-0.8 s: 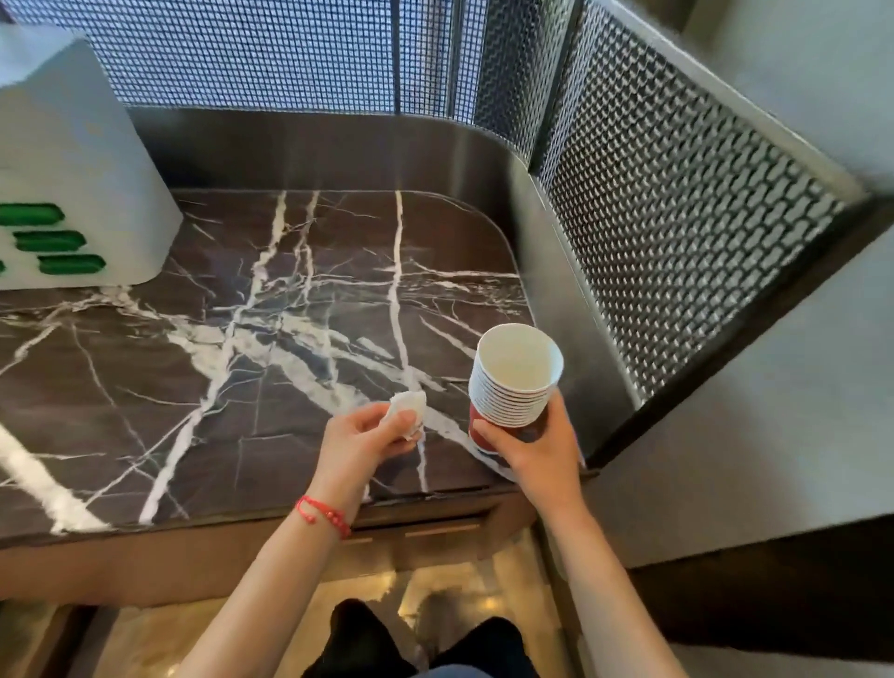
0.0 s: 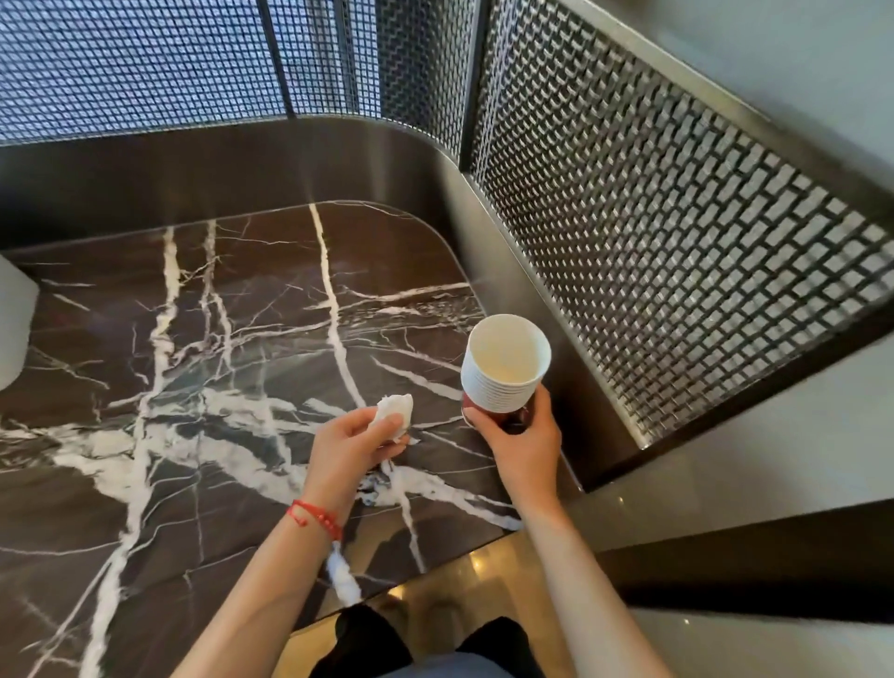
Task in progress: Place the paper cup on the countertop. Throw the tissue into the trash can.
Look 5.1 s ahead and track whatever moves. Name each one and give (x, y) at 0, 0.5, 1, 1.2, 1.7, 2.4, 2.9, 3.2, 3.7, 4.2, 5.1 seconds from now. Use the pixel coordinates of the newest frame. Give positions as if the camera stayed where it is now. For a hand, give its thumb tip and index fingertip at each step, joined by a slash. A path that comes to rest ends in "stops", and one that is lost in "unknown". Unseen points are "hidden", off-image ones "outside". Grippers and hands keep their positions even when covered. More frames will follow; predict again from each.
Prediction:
stack of red paper cups: (503, 372) (490, 316) (476, 289) (477, 289) (470, 289) (470, 289) (470, 289) (470, 289) (470, 289) hidden hidden
crumpled white tissue: (394, 414) (393, 380) (383, 361) (380, 362) (373, 372) (337, 481) outside outside (408, 653) (403, 614) (389, 541)
brown trash bin flap: hidden hidden hidden hidden hidden hidden (413, 613) (413, 613) (413, 613) (399, 584) (396, 564)
left hand: (398, 416)/(403, 410) (397, 383)/(401, 377) (388, 362)/(391, 357) (385, 363)/(388, 358) (380, 374)/(381, 369) (345, 480)/(348, 475) outside outside (412, 648)/(417, 653) (408, 608)/(415, 611) (395, 543)/(389, 539)
right hand: (464, 413)/(508, 374) (455, 352)/(503, 324) (441, 321)/(490, 298) (441, 322)/(486, 298) (455, 344)/(488, 321) (426, 484)/(444, 419) (509, 669)/(511, 589) outside/(499, 625) (456, 636)/(453, 576) (450, 596)/(449, 551) (437, 572)/(441, 529)

